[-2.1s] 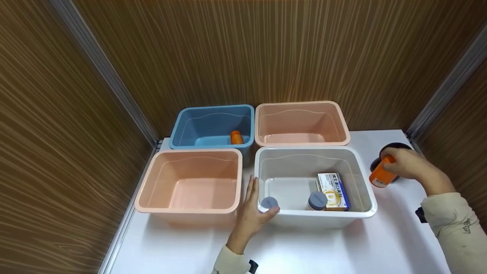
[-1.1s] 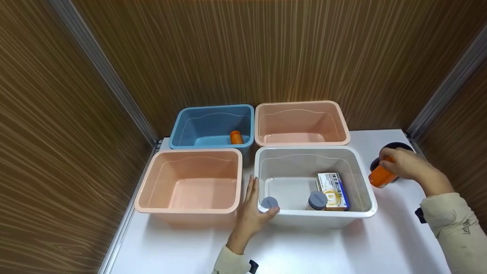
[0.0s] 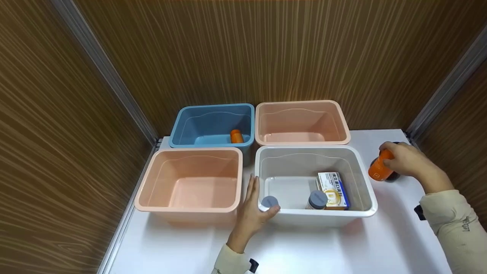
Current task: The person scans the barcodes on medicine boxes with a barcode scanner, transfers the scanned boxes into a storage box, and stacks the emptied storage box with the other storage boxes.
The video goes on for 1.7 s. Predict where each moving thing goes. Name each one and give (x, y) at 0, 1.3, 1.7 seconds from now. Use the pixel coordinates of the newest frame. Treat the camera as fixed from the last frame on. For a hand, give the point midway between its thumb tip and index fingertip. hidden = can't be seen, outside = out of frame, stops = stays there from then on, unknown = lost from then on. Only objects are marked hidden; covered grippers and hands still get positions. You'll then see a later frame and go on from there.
orange bottle: (382, 165) (342, 133) (313, 128)
right hand: (387, 155) (347, 123) (315, 118)

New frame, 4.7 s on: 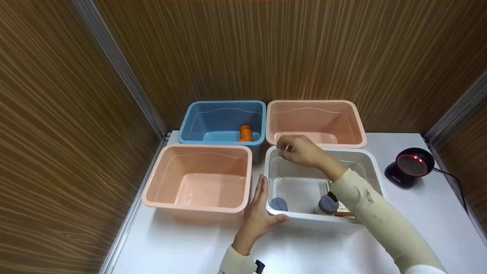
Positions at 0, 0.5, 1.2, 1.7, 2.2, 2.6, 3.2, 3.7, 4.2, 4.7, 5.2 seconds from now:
gray-capped medicine bottle: (279, 205) (279, 205) (279, 205) (280, 206) (284, 207) (288, 208) (289, 207) (284, 201) (290, 178) (316, 155) (368, 150)
right hand: (282, 150) (283, 192) (283, 198) (283, 202) (287, 205) (292, 210) (295, 211) (288, 202) (295, 173) (323, 145) (367, 132)

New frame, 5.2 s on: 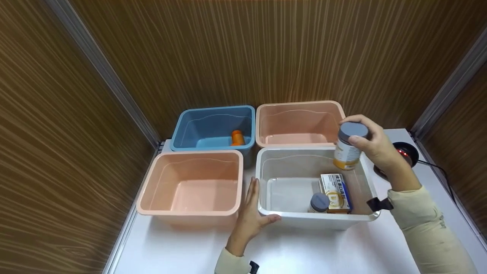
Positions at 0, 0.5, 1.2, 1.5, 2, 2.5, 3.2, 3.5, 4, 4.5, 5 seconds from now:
gray-capped medicine bottle: (349, 146) (385, 150) (407, 149) (406, 148) (402, 156) (397, 162) (392, 164) (394, 168) (386, 163) (391, 164) (392, 167)
right hand: (348, 129) (378, 136) (404, 132) (405, 131) (402, 138) (400, 149) (397, 160) (390, 157) (390, 157) (388, 154) (396, 158)

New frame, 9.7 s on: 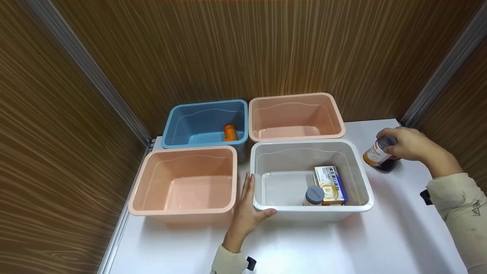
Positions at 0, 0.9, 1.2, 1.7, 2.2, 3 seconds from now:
gray-capped medicine bottle: (379, 151) (387, 154) (386, 153) (388, 155) (387, 152) (375, 136)
right hand: (385, 143) (392, 142) (391, 144) (389, 144) (392, 141) (378, 122)

